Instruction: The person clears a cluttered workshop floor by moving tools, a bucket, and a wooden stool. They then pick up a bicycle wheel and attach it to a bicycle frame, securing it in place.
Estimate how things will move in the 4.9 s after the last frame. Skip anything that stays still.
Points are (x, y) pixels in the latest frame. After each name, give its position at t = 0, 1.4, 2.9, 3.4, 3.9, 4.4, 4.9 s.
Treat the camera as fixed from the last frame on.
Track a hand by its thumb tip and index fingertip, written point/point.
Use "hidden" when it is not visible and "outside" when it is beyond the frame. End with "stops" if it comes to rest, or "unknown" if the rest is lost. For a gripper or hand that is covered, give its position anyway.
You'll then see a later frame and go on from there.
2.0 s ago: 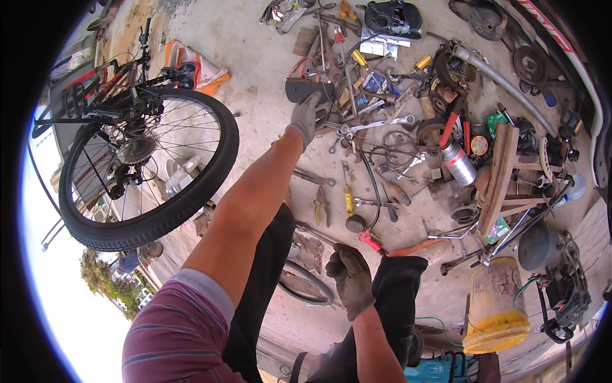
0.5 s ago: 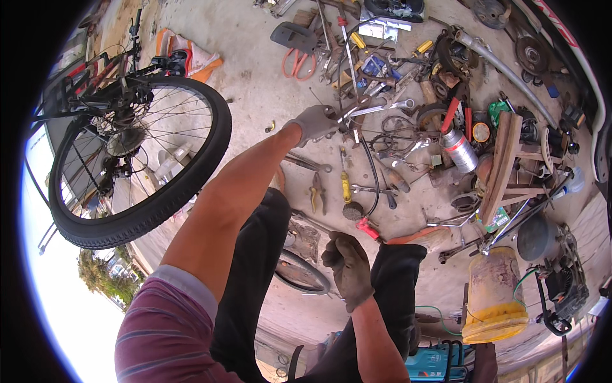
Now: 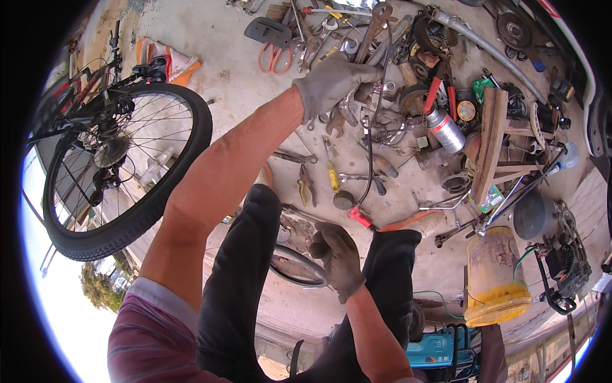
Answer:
long silver combination wrench: (375, 88) (345, 95) stops
left hand: (379, 73)/(381, 80) (259, 252)/(259, 245) (321, 283)/(323, 279) (329, 282)/(330, 278) (333, 282)/(336, 277) (338, 284)/(343, 280) (341, 288)/(343, 284)
right hand: (327, 232)/(319, 226) (353, 247)/(346, 243) (301, 293)/(300, 289) (300, 296)/(297, 291) (304, 296)/(302, 294) stops

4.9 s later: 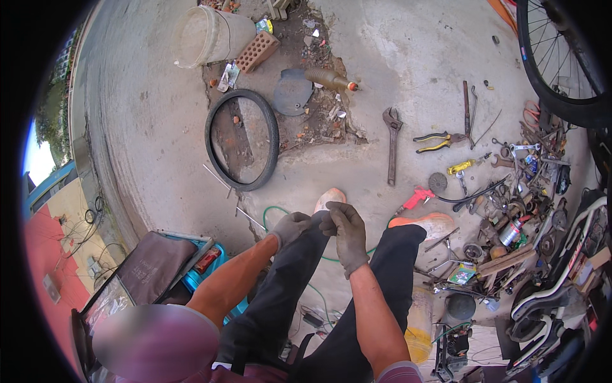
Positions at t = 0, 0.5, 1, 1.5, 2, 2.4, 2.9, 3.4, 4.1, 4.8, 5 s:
yellow plastic bucket: (418, 330) (418, 330) (418, 330) (418, 330) (418, 330) (418, 330) (402, 339) (407, 348) (404, 360) stops
left hand: (308, 223)/(308, 220) (294, 224)/(295, 222) (284, 224)/(286, 221) (253, 221)/(256, 218) (264, 230)/(266, 223) (315, 261)/(317, 254) (355, 304)/(357, 295) (348, 287)/(349, 279) (342, 288)/(341, 282) (369, 298)/(369, 288) (381, 293)/(381, 284)
right hand: (335, 209)/(328, 205) (352, 226)/(345, 224) (419, 296)/(418, 291) (373, 338)/(373, 332) (353, 341)/(350, 337) (350, 344)/(346, 339) (373, 336)/(366, 330) (379, 344)/(377, 337) (375, 355)/(373, 350) (362, 353)/(360, 350) (388, 364)/(386, 361)

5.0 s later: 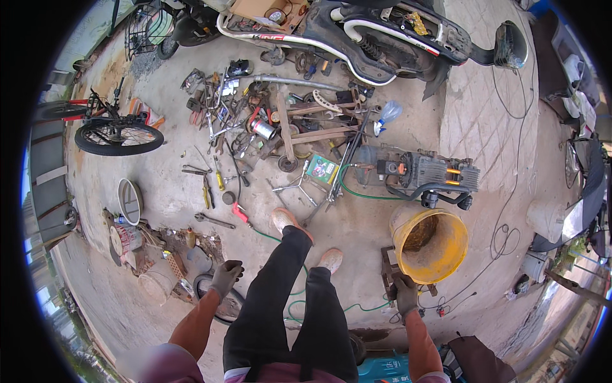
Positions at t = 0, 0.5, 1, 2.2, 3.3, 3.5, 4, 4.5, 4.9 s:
light wooden stool: (308, 123) (308, 123) (308, 123) (308, 123) (308, 123) (308, 123) (309, 133) (312, 123) (330, 123)
left hand: (240, 267)/(241, 264) (228, 242)/(230, 240) (269, 186)/(272, 187) (270, 37)/(272, 35) (260, 79)/(263, 81) (276, 128)/(278, 130) (297, 154)/(282, 159) (311, 146)/(299, 148) (343, 145)/(327, 150)
right hand: (396, 278)/(393, 277) (372, 96)/(369, 95) outside outside outside outside outside outside outside

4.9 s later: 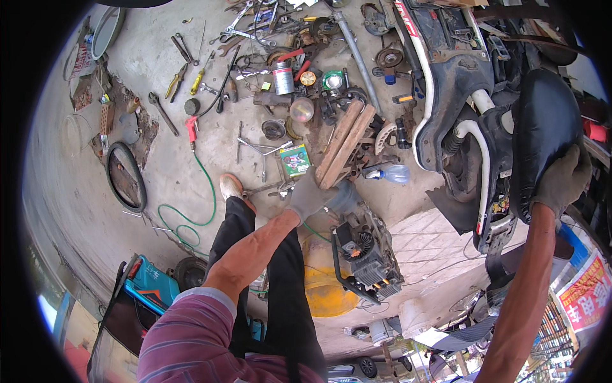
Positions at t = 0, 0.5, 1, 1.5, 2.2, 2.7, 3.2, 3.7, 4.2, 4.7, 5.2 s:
light wooden stool: (348, 146) (345, 157) (288, 153) (311, 148) (311, 122) (244, 149) (161, 234) (139, 276) (134, 276) (136, 280) (117, 264)
left hand: (337, 190)/(320, 171) (318, 202)/(304, 182) (270, 204)/(251, 190) (282, 214)/(261, 185) (287, 200)/(259, 175) (218, 210)/(206, 198) (163, 283)/(158, 272) (150, 301)/(149, 298) (148, 289)/(149, 289) (150, 285)/(155, 287) (125, 270)/(132, 273)
right hand: (576, 145)/(579, 142) (575, 147)/(578, 143) (572, 143)/(576, 143) (572, 142)/(574, 138) (571, 140)/(572, 136) (571, 140)/(572, 134) (568, 133)/(570, 129) (567, 151)/(562, 139) (253, 277)/(253, 269) (169, 266)/(172, 255) (143, 223)/(147, 216)

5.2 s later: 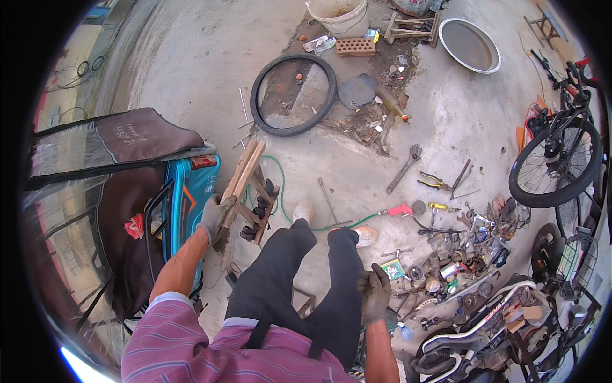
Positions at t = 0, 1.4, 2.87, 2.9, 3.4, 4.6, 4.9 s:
light wooden stool: (246, 193) (333, 126) stops
red tire inflator gun with gauge and hose: (399, 211) (399, 211) (379, 199) (378, 199) (356, 173) (384, 207) (392, 217)
green and yellow box: (392, 270) (392, 270) (392, 270) (392, 270) (392, 270) (411, 254) (390, 260)
left hand: (234, 196)/(228, 198) (375, 189)/(373, 185) (374, 187)/(373, 185) (373, 186)/(372, 184) (346, 156)/(347, 155) (417, 239)/(411, 238) (394, 246)/(389, 244)
right hand: (374, 274)/(373, 266) (316, 204)/(314, 199) (316, 204)/(316, 198) (316, 204)/(316, 198) (315, 202)/(315, 196) (329, 208)/(327, 199) (325, 204)/(322, 197)

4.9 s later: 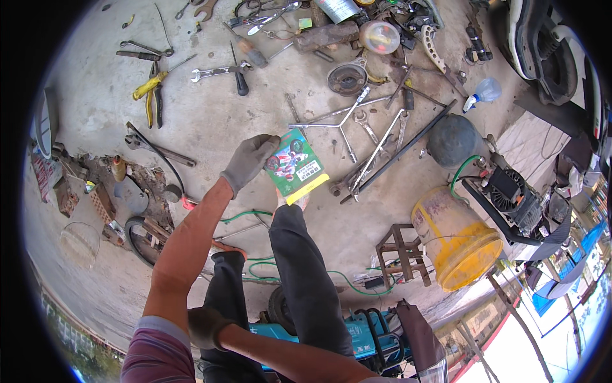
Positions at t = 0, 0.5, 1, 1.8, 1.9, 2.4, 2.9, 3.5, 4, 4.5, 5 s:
green and yellow box: (295, 166) (343, 225) (343, 225) (343, 225) hidden hidden hidden hidden hidden hidden hidden
Y-shaped socket wrench: (340, 126) (339, 126) (398, 147) (405, 124) (405, 124) hidden hidden hidden hidden hidden hidden
left hand: (277, 145)/(282, 146) (296, 132)/(287, 118) (400, 163)/(398, 140) (275, 84)/(272, 74) (275, 71)/(275, 61) outside outside outside outside outside outside
right hand: (187, 329)/(184, 326) (182, 332)/(176, 322) (194, 322)/(188, 310) (205, 145)/(206, 141) (202, 115)/(200, 111) (262, 40)/(260, 38) (235, 53)/(232, 53) (257, 61)/(253, 57) (269, 55)/(265, 51) (279, 57)/(274, 53) (261, 65)/(254, 59)

